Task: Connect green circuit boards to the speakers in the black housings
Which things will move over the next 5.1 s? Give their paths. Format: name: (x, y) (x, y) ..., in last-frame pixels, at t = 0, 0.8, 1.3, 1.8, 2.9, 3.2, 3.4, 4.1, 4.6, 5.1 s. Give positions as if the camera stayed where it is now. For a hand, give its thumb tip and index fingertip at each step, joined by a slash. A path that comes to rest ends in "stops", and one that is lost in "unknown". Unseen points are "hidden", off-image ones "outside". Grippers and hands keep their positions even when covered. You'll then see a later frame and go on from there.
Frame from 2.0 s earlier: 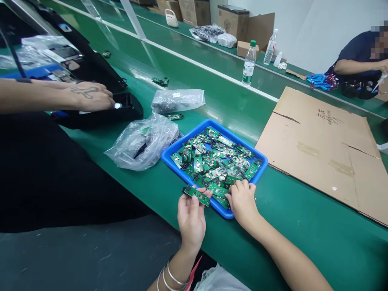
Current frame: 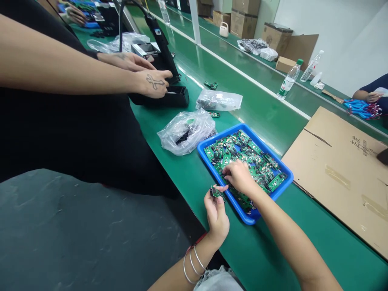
black speaker housing: (383, 158) (383, 158) outside outside (354, 275) stops
green circuit board: (216, 192) (220, 192) (238, 205) (259, 220) (290, 243) (298, 238) (304, 240) (314, 260) (300, 262) (324, 275)
right hand: (226, 177)/(223, 175) (225, 184)/(221, 180) (384, 189)/outside (383, 205)/(379, 202) (320, 263)/(309, 260) (325, 257)/(310, 249) (321, 256)/(313, 259) (329, 262)/(319, 275) (318, 262)/(309, 271) outside/(350, 290)

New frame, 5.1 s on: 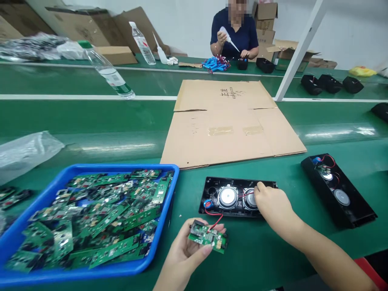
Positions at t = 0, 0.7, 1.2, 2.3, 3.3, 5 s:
green circuit board: (207, 237) (220, 205) (225, 203) (218, 204) (225, 206) hidden
black speaker housing: (242, 63) (242, 63) (242, 63) (242, 63) (242, 63) (248, 128)
left hand: (212, 239)/(204, 227) (223, 209)/(218, 195) (226, 210)/(224, 191) (223, 207)/(220, 194) (227, 210)/(228, 199) (236, 127)/(236, 131)
right hand: (269, 196)/(260, 198) (238, 197)/(239, 195) (236, 202)/(234, 210) (239, 189)/(236, 194) (234, 204)/(234, 215) unknown

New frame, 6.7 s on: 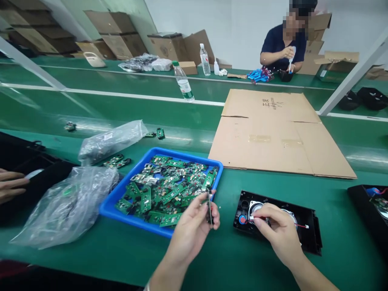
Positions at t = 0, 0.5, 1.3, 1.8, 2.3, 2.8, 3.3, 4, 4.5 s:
green circuit board: (210, 207) (223, 215) (233, 220) (236, 220) (235, 231) (258, 234) (259, 221) (263, 227) (258, 220)
left hand: (207, 202)/(212, 195) (229, 220)/(226, 209) (228, 227)/(235, 206) (225, 228)/(237, 209) (235, 233)/(233, 211) (264, 238)/(261, 228) (262, 227)/(260, 215) (269, 230)/(274, 224) (263, 225)/(259, 214)
right hand: (254, 217)/(250, 220) (254, 223)/(249, 233) (245, 222)/(240, 235) (245, 228)/(240, 237) (271, 220)/(264, 218) (285, 224)/(277, 225) (277, 222)/(269, 224) (271, 222)/(267, 220) (303, 223)/(299, 220)

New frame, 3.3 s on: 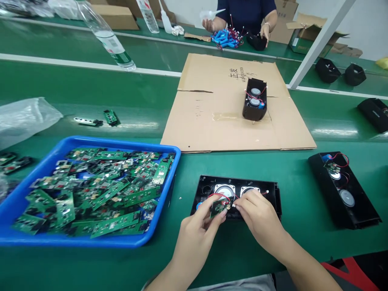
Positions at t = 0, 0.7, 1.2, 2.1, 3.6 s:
left hand: (223, 213)/(222, 199) (228, 215)/(235, 208) (223, 211)/(220, 199) stops
right hand: (240, 204)/(233, 207) (233, 205)/(229, 203) (267, 198)/(264, 196) (237, 205)/(232, 207) (252, 227)/(251, 181)

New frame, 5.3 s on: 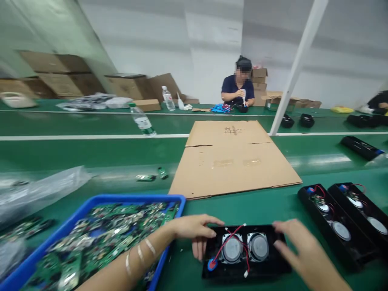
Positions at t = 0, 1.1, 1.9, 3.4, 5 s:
green circuit board: (162, 172) (167, 168) (99, 246) (173, 254) hidden
green circuit board: (145, 178) hidden (105, 267) (120, 245) outside
left hand: (212, 226)/(218, 216) (174, 163)/(170, 162) (124, 243)/(111, 252) (129, 236)/(130, 232) outside
right hand: (281, 237)/(277, 226) (215, 264)/(208, 250) (237, 225)/(241, 210) (216, 234)/(217, 233) unknown

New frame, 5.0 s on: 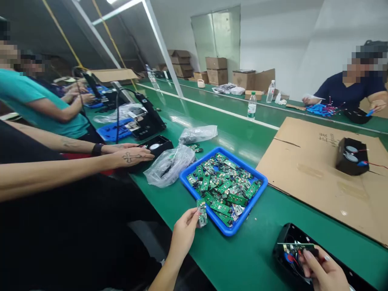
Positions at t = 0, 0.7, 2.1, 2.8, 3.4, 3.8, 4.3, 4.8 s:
green circuit board: hidden (290, 253) (282, 255) (289, 265) (305, 274) (309, 277) stops
green circuit board: (202, 213) (242, 244) hidden (237, 250) (237, 250) (237, 250) (237, 250) hidden
left hand: (204, 209)/(204, 211) (245, 247)/(250, 242) (293, 287)/(293, 266) (305, 281)/(293, 262) outside/(313, 273) (321, 289)/(318, 272) (316, 284)/(313, 268) (314, 286)/(315, 268)

